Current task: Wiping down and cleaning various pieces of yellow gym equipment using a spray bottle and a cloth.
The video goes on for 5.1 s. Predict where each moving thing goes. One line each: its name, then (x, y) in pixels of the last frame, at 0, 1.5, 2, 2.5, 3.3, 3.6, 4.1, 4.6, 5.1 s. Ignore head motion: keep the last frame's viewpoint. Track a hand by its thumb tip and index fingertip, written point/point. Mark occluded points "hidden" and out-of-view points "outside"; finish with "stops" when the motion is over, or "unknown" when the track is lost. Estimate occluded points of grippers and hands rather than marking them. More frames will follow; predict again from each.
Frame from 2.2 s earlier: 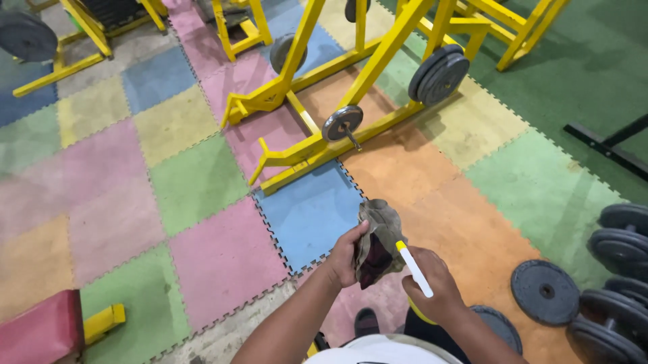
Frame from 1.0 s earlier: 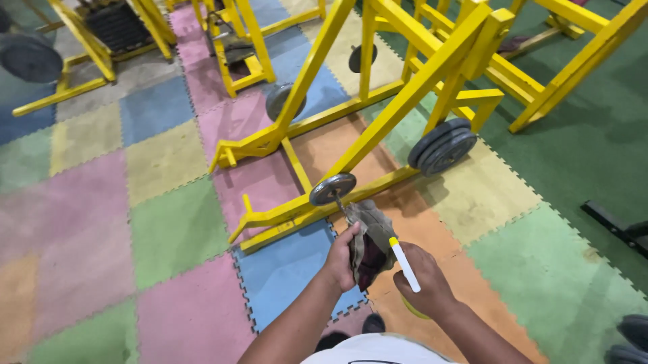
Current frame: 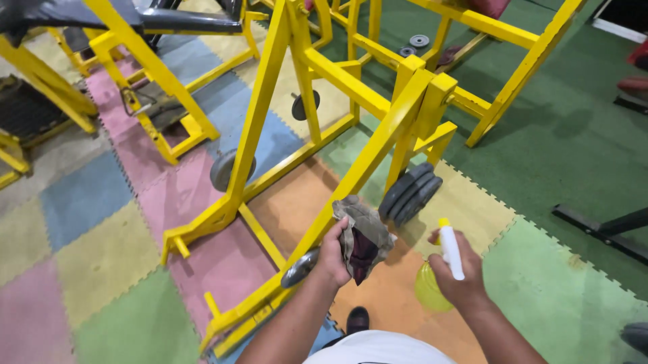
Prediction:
grey cleaning cloth: (362, 238) (399, 174) (369, 155) (415, 89) (351, 177) (391, 112) (394, 82) (391, 91) (422, 98)
yellow spray bottle with white trigger head: (442, 268) (489, 155) (482, 132) (476, 127) (481, 114) (483, 113) stops
left hand: (346, 219)/(371, 216) (379, 162)/(390, 157) (359, 152)/(364, 150) (426, 99)/(417, 97) (355, 169)/(343, 174) (410, 111)/(392, 103) (428, 79)/(413, 75) (425, 91)/(410, 90) (440, 109)/(429, 104)
right hand: (434, 258)/(435, 234) (478, 151)/(469, 132) (470, 129)/(466, 108) (466, 125)/(461, 104) (470, 115)/(461, 96) (471, 114)/(461, 95) stops

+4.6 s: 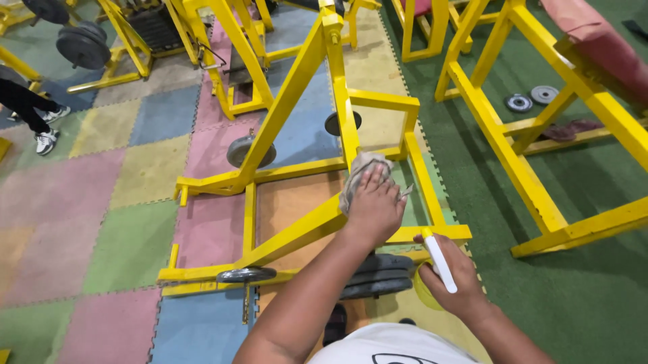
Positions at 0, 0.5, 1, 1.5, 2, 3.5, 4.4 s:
grey cleaning cloth: (367, 178) (375, 212) (358, 204) (383, 206) (386, 214) (361, 201) (326, 306)
yellow spray bottle with white trigger head: (435, 275) (434, 275) (427, 276) (424, 277) (421, 274) (387, 286) (375, 358)
left hand: (404, 199)/(395, 185) (385, 238)/(385, 221) (401, 241)/(400, 223) (404, 240)/(403, 223) (389, 242)/(393, 225) (379, 228)/(372, 200) (312, 289)/(328, 285)
right hand: (425, 264)/(419, 237) (423, 265)/(419, 238) (416, 266)/(417, 239) (415, 265)/(416, 237) (413, 264)/(418, 234) (386, 276)/(387, 245) (368, 357)/(360, 320)

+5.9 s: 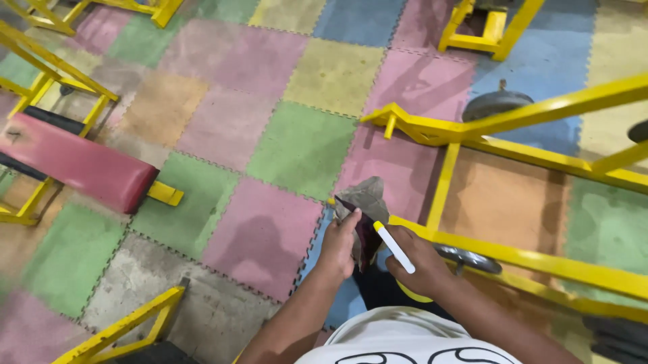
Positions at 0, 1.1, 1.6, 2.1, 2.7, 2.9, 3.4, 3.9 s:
grey cleaning cloth: (362, 214) (352, 81) (336, 38) (352, 19) outside outside outside outside
yellow spray bottle with white trigger head: (402, 261) (360, 109) (321, 64) (342, 54) (401, 2) outside outside outside
left hand: (357, 209)/(360, 207) (344, 67)/(355, 76) (329, 24)/(339, 36) (345, 5)/(355, 17) outside outside outside outside
right hand: (390, 261)/(383, 227) (354, 111)/(357, 82) (318, 67)/(325, 37) (335, 56)/(342, 34) (395, 3)/outside outside outside outside

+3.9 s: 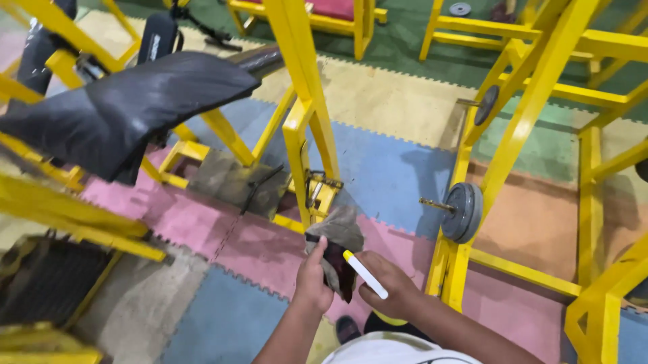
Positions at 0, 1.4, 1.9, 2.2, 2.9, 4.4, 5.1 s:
grey cleaning cloth: (337, 246) (271, 161) (300, 146) (316, 172) (325, 178) (335, 175) (304, 128)
yellow spray bottle with white trigger head: (374, 286) (344, 232) (322, 230) (320, 235) (319, 235) (327, 236) (303, 145)
left hand: (321, 241)/(334, 239) (268, 160)/(269, 155) (298, 160)/(303, 157) (312, 200)/(324, 177) (319, 205)/(332, 185) (326, 199)/(341, 183) (298, 116)/(305, 117)
right hand: (363, 288)/(351, 259) (335, 225)/(332, 206) (316, 226)/(318, 206) (312, 231)/(316, 205) (313, 232)/(318, 209) (321, 231)/(325, 205) (298, 137)/(304, 99)

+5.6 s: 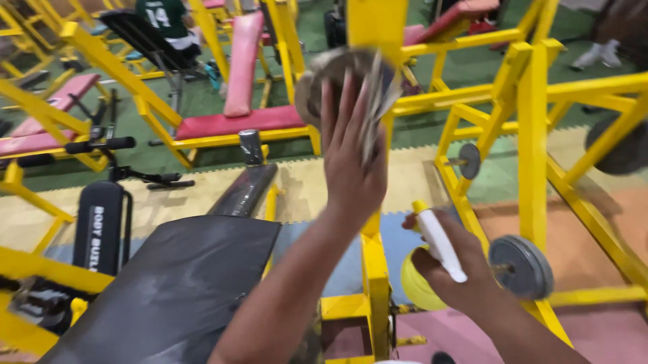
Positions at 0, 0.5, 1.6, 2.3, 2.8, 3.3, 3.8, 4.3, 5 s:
grey cleaning cloth: (348, 93) (342, 187) (359, 205) (343, 258) (344, 255) (328, 287) (340, 261) (357, 253) (356, 260)
yellow spray bottle with white trigger head: (431, 261) (422, 282) (424, 305) (409, 312) (411, 317) (414, 312) (413, 317) (423, 325) (422, 328)
left hand: (377, 124)/(365, 86) (352, 197)/(356, 175) (363, 214)/(374, 195) (359, 278)/(360, 254) (360, 271)/(356, 245) (315, 275)/(322, 273) (334, 250)/(346, 258) (370, 268)/(372, 244) (359, 268)/(344, 248)
right hand: (419, 252)/(412, 217) (410, 277)/(402, 243) (412, 303)/(398, 273) (396, 311)/(379, 280) (396, 320)/(385, 282) (397, 310)/(386, 288) (395, 312)/(385, 283) (408, 325)/(395, 287) (408, 329)/(394, 294)

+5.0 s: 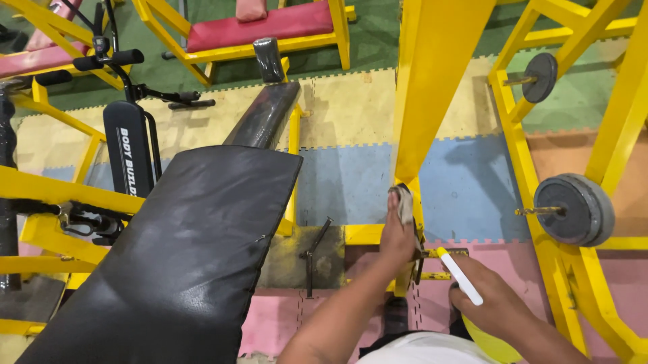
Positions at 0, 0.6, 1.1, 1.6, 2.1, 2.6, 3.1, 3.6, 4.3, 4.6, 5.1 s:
grey cleaning cloth: (404, 208) (391, 226) (413, 161) outside (391, 125) (376, 9) outside outside (339, 80) outside outside
yellow spray bottle with white trigger head: (472, 298) (471, 291) (501, 265) (527, 251) (508, 242) (518, 225) (508, 192) (498, 179) (484, 177) (488, 180) (476, 197)
left hand: (407, 218)/(392, 194) (383, 203)/(389, 210) (395, 136)/(417, 138) outside (373, 93)/(395, 85) outside outside (413, 24)/outside (363, 100)/(356, 65) outside outside
right hand: (455, 294)/(445, 257) (454, 293)/(447, 255) (482, 255)/(475, 217) (502, 239)/(513, 182) (486, 232)/(484, 188) (496, 213)/(489, 175) (490, 188)/(480, 154) (481, 178)/(469, 142) (470, 181)/(452, 150) (473, 183)/(455, 152) (461, 198)/(443, 166)

